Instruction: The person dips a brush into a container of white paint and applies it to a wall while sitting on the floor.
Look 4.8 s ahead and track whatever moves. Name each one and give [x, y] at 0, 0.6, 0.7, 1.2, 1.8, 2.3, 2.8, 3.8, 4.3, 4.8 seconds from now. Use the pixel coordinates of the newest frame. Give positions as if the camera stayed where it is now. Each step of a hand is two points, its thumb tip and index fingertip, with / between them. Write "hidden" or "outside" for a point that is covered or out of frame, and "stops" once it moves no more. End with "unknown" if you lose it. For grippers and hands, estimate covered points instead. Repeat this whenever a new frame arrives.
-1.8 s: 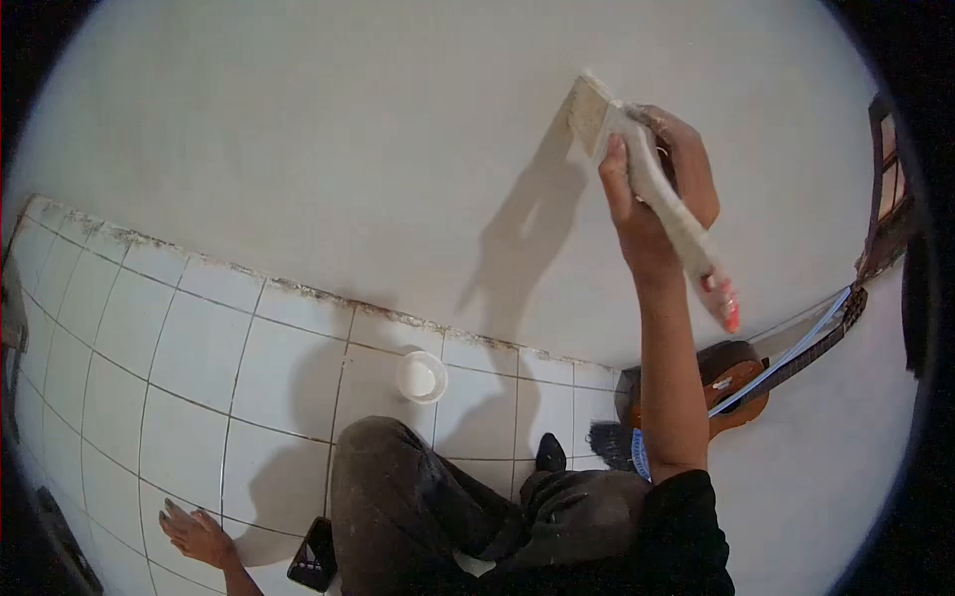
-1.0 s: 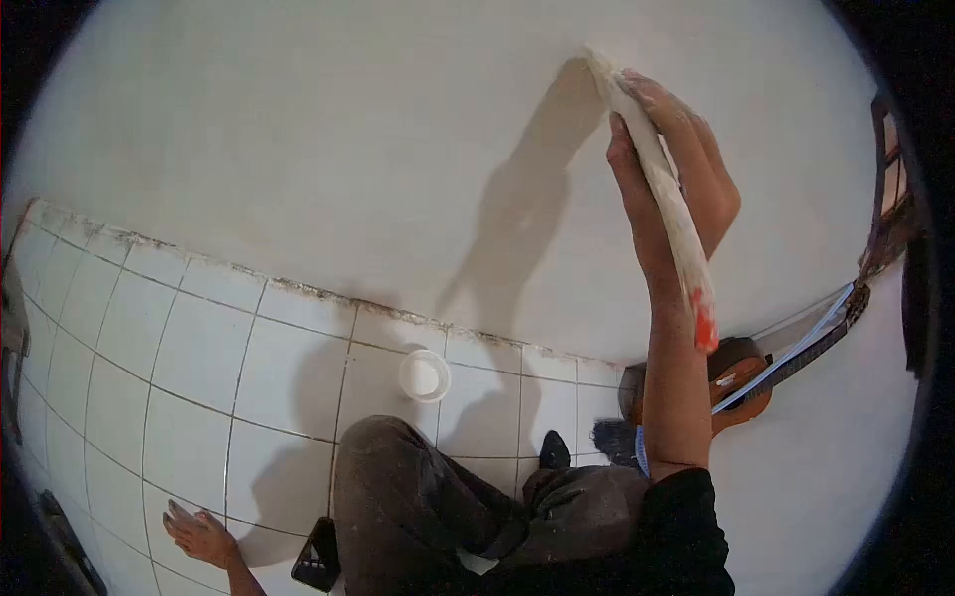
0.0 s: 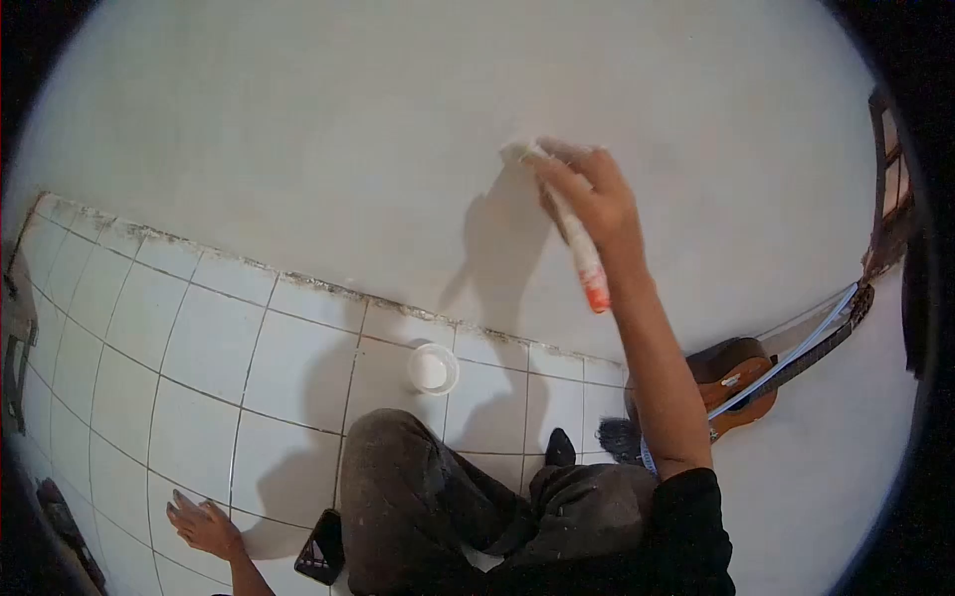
paintbrush with red-tipped handle: [567, 221] [569, 208] [546, 222] [500, 300] [467, 345] [461, 353] [469, 351] [664, 140] [552, 214] [640, 152]
right hand: [550, 202]/[532, 166] [552, 179]/[549, 148] [531, 199]/[529, 171] [485, 285]/[480, 264] [445, 348]/[444, 337] [441, 363]/[441, 349] [450, 356]/[448, 340] [631, 99]/[641, 71] [532, 190]/[532, 166] [588, 110]/[604, 70]

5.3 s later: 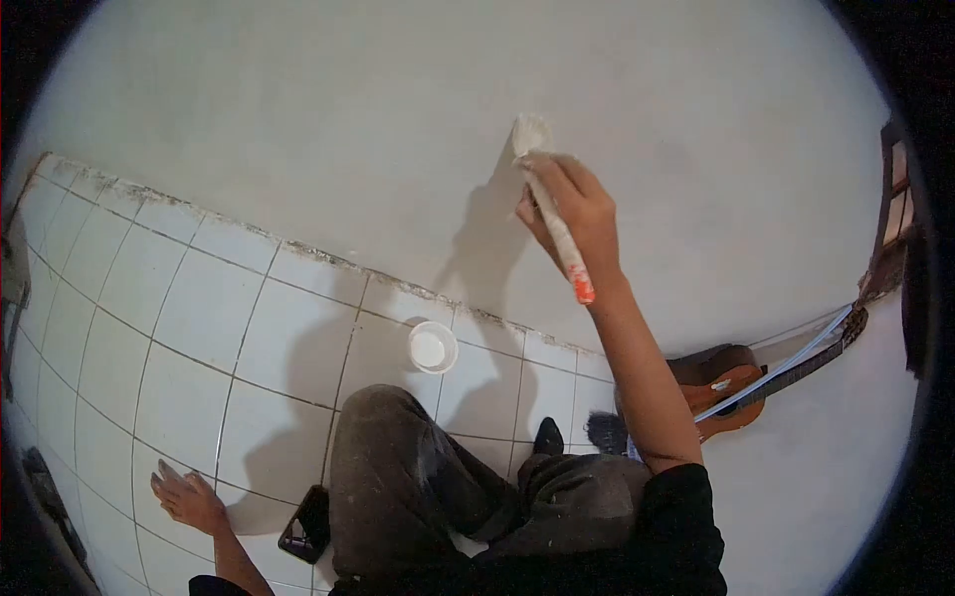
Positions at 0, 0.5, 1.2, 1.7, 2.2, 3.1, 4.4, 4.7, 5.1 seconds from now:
paintbrush with red-tipped handle: [549, 212] [487, 282] [666, 158] [512, 234] [568, 234] [459, 339] [495, 331] [502, 328] [506, 316]
right hand: [532, 200]/[534, 164] [485, 273]/[468, 250] [627, 110]/[640, 75] [512, 221]/[494, 196] [556, 216]/[540, 191] [438, 348]/[434, 329] [476, 334]/[476, 317] [482, 328]/[483, 317] [498, 309]/[490, 301]

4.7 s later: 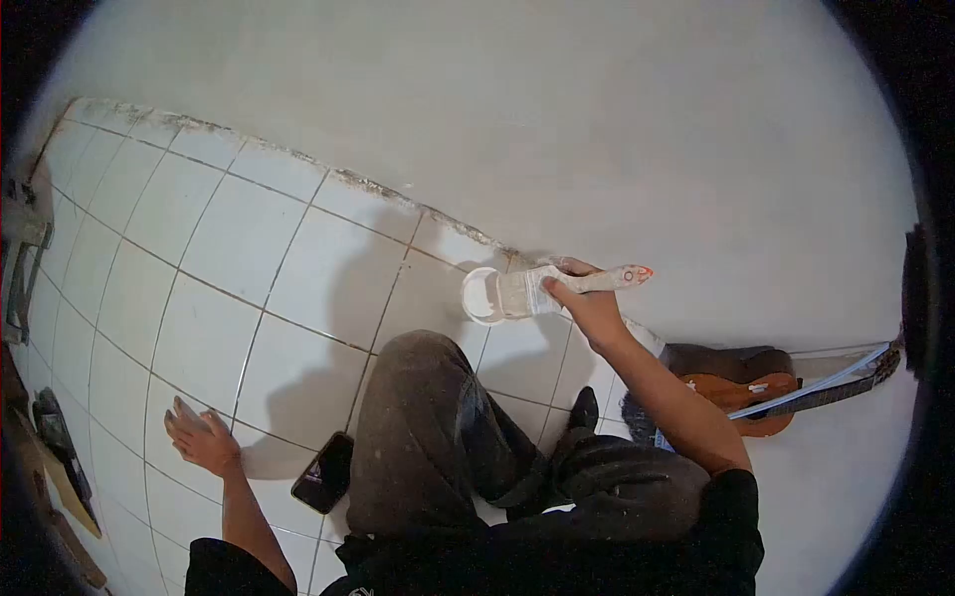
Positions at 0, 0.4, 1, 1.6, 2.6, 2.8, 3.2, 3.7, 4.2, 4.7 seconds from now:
paintbrush with red-tipped handle: [567, 286] [573, 274] [572, 261] [553, 200] [564, 197] [543, 214] [550, 231] [555, 202] [560, 245] [554, 232]
right hand: [546, 283]/[548, 271] [566, 265]/[557, 255] [560, 250]/[549, 230] [551, 188]/[542, 163] [559, 185]/[551, 172] [540, 207]/[528, 190] [552, 214]/[538, 202] [549, 191]/[540, 176] [551, 234]/[546, 220] [554, 228]/[545, 217]

